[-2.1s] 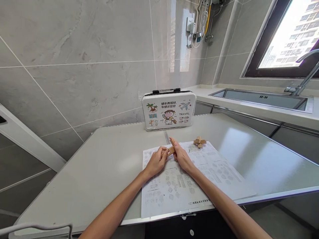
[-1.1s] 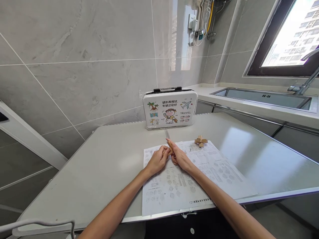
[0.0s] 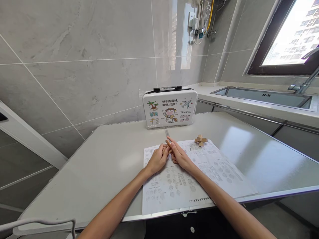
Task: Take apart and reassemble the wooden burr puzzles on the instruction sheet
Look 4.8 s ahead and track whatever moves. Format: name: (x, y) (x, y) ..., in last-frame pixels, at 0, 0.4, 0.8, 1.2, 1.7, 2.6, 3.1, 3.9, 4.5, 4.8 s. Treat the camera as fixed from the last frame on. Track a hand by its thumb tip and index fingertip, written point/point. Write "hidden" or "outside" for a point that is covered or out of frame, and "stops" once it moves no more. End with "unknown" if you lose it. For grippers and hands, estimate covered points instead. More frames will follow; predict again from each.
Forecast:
flat-slat wooden cross puzzle: (169, 147) (170, 148) (169, 149) (169, 149) (172, 143) (171, 139) (164, 140) (165, 140) (166, 141) (168, 142)
left hand: (169, 148)/(171, 150) (167, 146)/(168, 146) (165, 145)/(166, 145) (166, 145)/(168, 146) (159, 142)/(160, 145) (156, 139)/(157, 144) (160, 139)/(165, 140) (163, 140)/(167, 140) (163, 140)/(168, 140) (163, 141)/(164, 137)

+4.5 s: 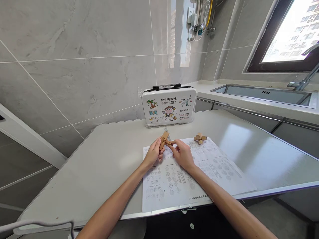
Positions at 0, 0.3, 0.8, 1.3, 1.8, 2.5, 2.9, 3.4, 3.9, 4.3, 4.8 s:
flat-slat wooden cross puzzle: (165, 139) (167, 141) (165, 140) (164, 141) (164, 140) (179, 135) (186, 135) (189, 135) stops
left hand: (162, 139)/(167, 138) (161, 140)/(164, 136) (166, 143)/(159, 134) (168, 146)/(160, 133) (167, 145)/(159, 133) (163, 141)/(159, 136) (163, 141)/(159, 137) (164, 142)/(160, 138) (165, 142)/(161, 139) (164, 143)/(161, 139) (166, 144)/(165, 147)
right hand: (170, 145)/(169, 147) (170, 143)/(170, 145) (171, 142)/(170, 143) (170, 143)/(170, 143) (171, 141)/(171, 143) (181, 137)/(184, 141) (185, 137)/(188, 139) (187, 137)/(189, 140) (189, 135)/(190, 140) (190, 135)/(191, 140) (175, 139)/(178, 144)

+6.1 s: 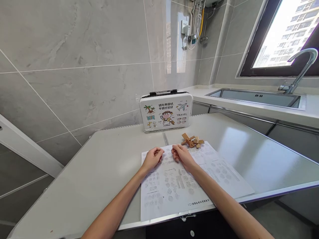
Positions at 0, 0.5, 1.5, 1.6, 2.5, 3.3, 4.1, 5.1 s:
right hand: (171, 145)/(174, 151) (171, 145)/(174, 152) (171, 145)/(174, 152) (171, 145)/(174, 152) (171, 144)/(174, 151) (172, 143)/(175, 150) (190, 141)/(193, 140) (190, 143)/(198, 137)

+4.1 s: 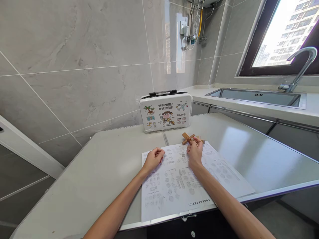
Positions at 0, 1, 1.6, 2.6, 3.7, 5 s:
chunky light wooden burr puzzle: (198, 141) (198, 139) (192, 132) (161, 147) (164, 150) (160, 151)
left hand: (165, 151)/(164, 155) (165, 152)/(165, 155) (165, 151)/(165, 155) (161, 147)/(164, 142) (167, 156)/(167, 146) (164, 149)/(161, 145)
right hand: (190, 141)/(193, 140) (190, 143)/(198, 137) (183, 143)/(188, 132) (167, 151)/(165, 153) (164, 155)/(164, 153) (164, 155)/(164, 152)

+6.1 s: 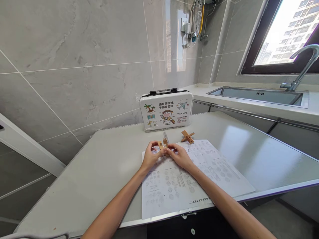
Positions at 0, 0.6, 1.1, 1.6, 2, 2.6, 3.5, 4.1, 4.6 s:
chunky light wooden burr puzzle: (162, 147) (163, 149) (162, 150) (163, 151) (162, 152) (159, 152) (148, 152) stops
left hand: (165, 148)/(160, 143) (164, 147)/(161, 144) (166, 154)/(158, 147) (166, 156)/(160, 146) (168, 157)/(163, 146) (163, 153)/(160, 145) (171, 159)/(173, 154) (171, 159)/(173, 157) (170, 160)/(172, 158)
right hand: (167, 149)/(165, 148) (169, 147)/(169, 149) (172, 149)/(175, 152) (171, 150)/(174, 152) (168, 151)/(170, 153) (169, 151)/(169, 152) (173, 148)/(173, 145) (182, 143)/(188, 134) (181, 144)/(187, 134)

